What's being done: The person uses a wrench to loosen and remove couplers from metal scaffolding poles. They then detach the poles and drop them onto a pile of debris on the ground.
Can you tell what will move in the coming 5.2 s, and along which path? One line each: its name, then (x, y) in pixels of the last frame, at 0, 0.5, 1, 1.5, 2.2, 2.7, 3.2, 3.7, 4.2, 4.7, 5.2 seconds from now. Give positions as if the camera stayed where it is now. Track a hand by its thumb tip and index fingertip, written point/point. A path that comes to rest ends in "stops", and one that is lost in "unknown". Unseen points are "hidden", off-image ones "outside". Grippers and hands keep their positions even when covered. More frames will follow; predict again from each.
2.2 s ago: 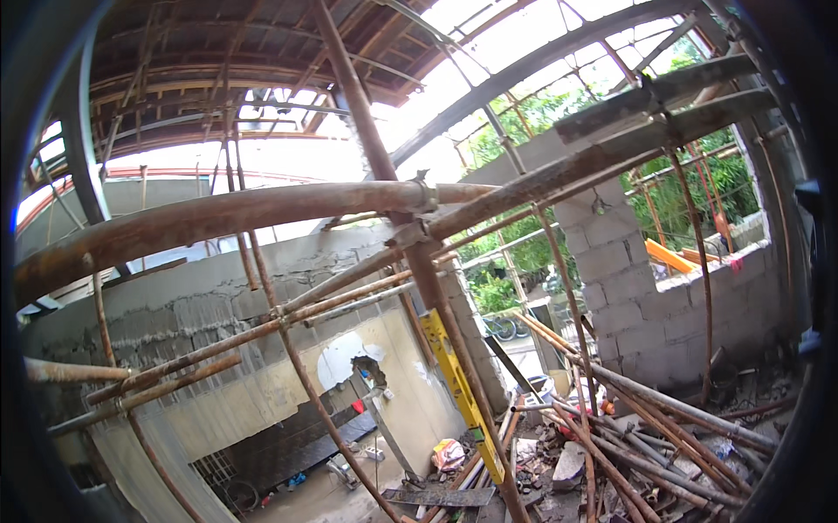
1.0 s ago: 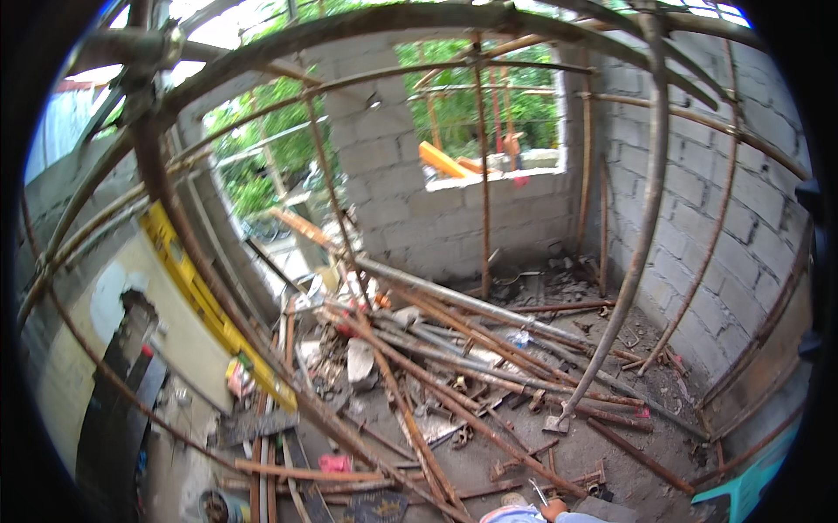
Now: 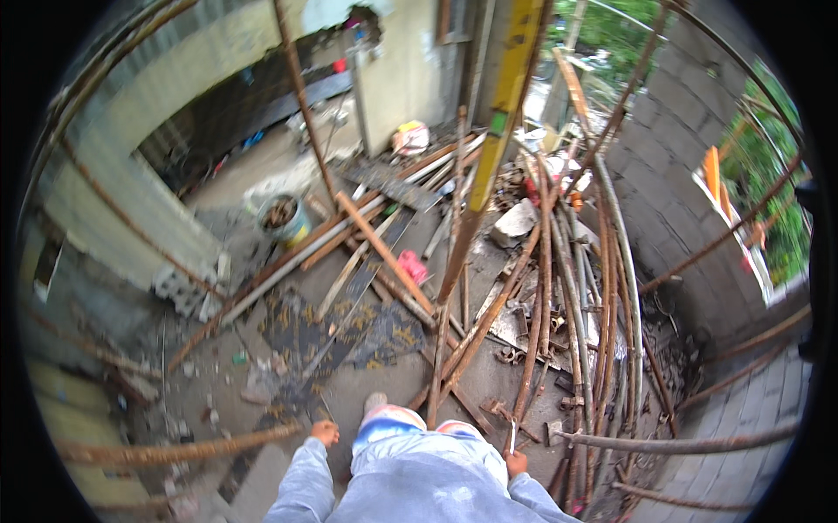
silver ring wrench: (512, 438) (537, 381) (387, 282) (453, 236) (459, 247) (448, 251) (452, 255) (468, 267) (468, 274) (519, 235) (551, 242)
left hand: (335, 426)/(337, 428) (326, 464)/(330, 467) (276, 302)/(277, 305) (291, 338)/(291, 342) (294, 278)/(296, 281) (306, 269)/(305, 274) (355, 234)/(355, 239) (357, 203)/(356, 207) (433, 140)/(431, 143) (559, 103)/(559, 103) (628, 112)/(629, 109)
right hand: (504, 450)/(505, 455) (526, 399)/(525, 406) (384, 299)/(391, 308) (441, 252)/(440, 264) (448, 254)/(449, 260) (437, 257)/(441, 263) (439, 259)/(440, 266) (457, 263)/(458, 272) (457, 268)/(458, 277) (512, 231)/(511, 239) (545, 233)/(543, 244)

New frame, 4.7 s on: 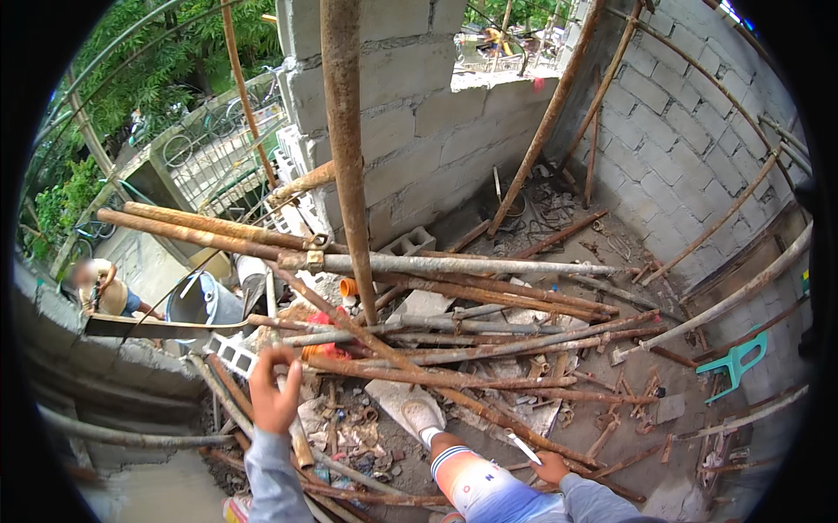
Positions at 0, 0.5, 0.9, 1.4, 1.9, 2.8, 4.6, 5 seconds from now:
silver ring wrench: (525, 450) (554, 414) (550, 395) (527, 362) (513, 365) (501, 402) (435, 522) (458, 503)
left hand: (297, 365)/(290, 359) (390, 152)/(373, 138) (389, 160)/(369, 140) (407, 158)/(385, 134) (413, 159)/(389, 133) (430, 182)/(419, 149) unknown
right hand: (529, 463)/(531, 462) (552, 426)/(554, 424) (549, 403)/(549, 404) (547, 379)/(549, 375) (525, 379)/(529, 376) (497, 422)/(501, 424) outside (478, 492)/(475, 496)

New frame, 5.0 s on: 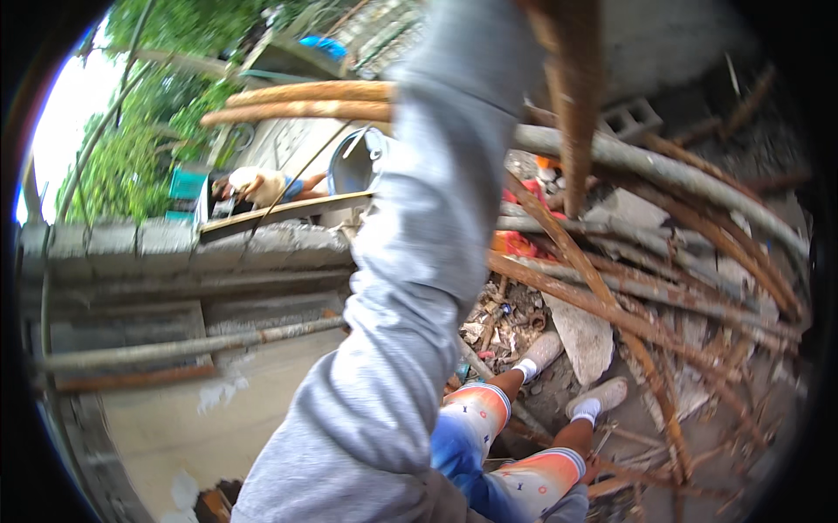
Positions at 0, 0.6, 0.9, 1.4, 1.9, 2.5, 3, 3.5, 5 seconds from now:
silver ring wrench: (566, 454) (614, 436) (637, 424) (665, 419) (659, 316) (653, 315) (673, 331) (703, 309) hidden
short gray pole with rusty couplers: (669, 251) (669, 251) (669, 251) (669, 251) (669, 251) (692, 263) (712, 290) (709, 277) (680, 262)
right hand: (589, 456)/(583, 457) (625, 442)/(621, 440) (630, 443)/(626, 440) (657, 440)/(654, 435) (657, 341)/(654, 340) (660, 345)/(663, 342) (678, 360)/(677, 359) (694, 335)/(691, 339) (737, 305)/(736, 303)

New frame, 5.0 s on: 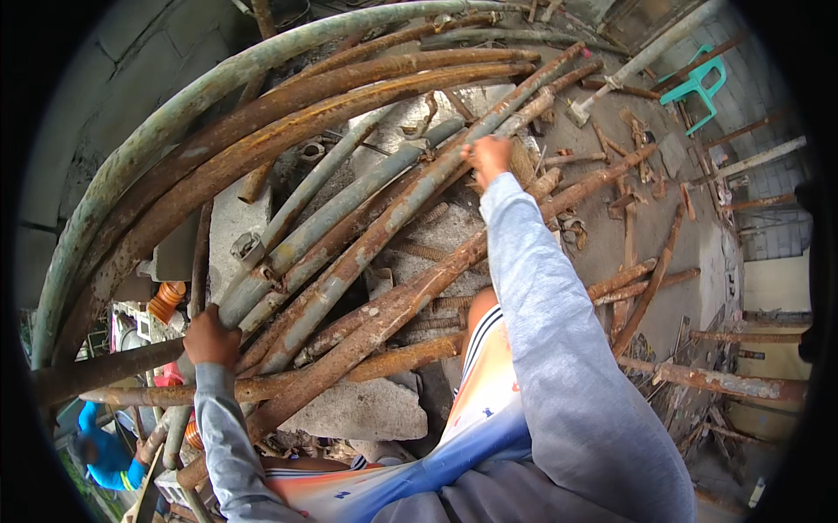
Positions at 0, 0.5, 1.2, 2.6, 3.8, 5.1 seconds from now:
silver ring wrench: hidden hidden (476, 144) (327, 216) (271, 391) (215, 390)
short gray pole with rusty couplers: (334, 209) (328, 243) (311, 194) (171, 468) (216, 428) (211, 409)
left hand: (231, 331)/(216, 319) (231, 319)/(218, 307) (205, 260)/(203, 250) (234, 470)/(210, 452) (246, 441)/(238, 438) (267, 445)/(249, 436)
right hand: (472, 138)/(469, 139) (502, 137)/(500, 135) (476, 156)/(472, 146) (350, 229)/(352, 233) (277, 393)/(270, 374) (213, 382)/(201, 345)

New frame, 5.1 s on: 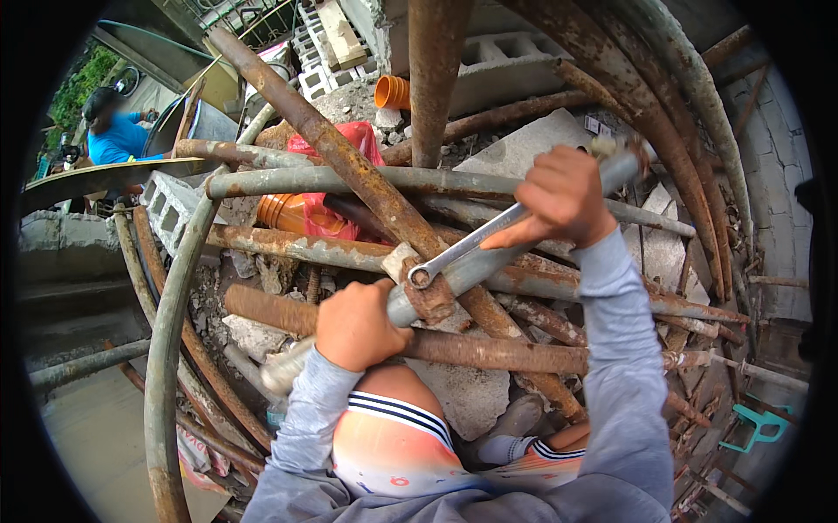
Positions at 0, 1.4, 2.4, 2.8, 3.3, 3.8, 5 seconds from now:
silver ring wrench: (471, 243) (420, 217) (339, 239) (392, 160) (423, 263) (546, 332) (483, 291)
short gray pole with rusty couplers: (478, 261) (421, 205) (413, 221) (439, 193) (487, 260) (498, 296) (478, 307)
left hand: (396, 330)/(379, 297) (372, 316)/(347, 264) (312, 374)/(286, 357) (306, 363)/(279, 349) (275, 362)/(260, 341) (361, 327)/(360, 305) (375, 337)/(380, 303)
right hand: (484, 237)/(542, 209) (455, 212)/(461, 196) (385, 212)/(407, 196) (448, 186)/(448, 166) (492, 273)/(500, 253) (566, 349)/(590, 342) (533, 311)/(511, 292)

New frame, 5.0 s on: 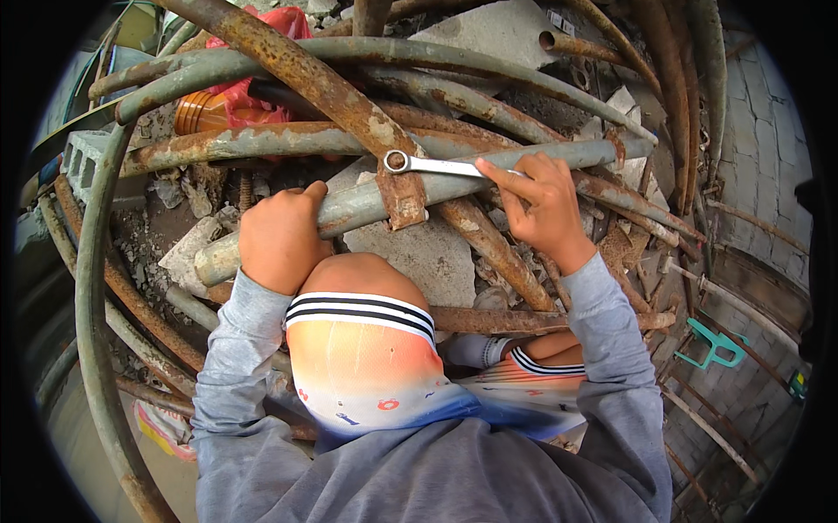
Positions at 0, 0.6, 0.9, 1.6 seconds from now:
left hand: (318, 236)/(320, 194) (294, 230)/(300, 184) (310, 215)/(313, 172) (320, 346)/(325, 342)
right hand: (506, 189)/(480, 165) (492, 165)/(515, 167) (495, 170)/(516, 178) (481, 174)/(505, 168)

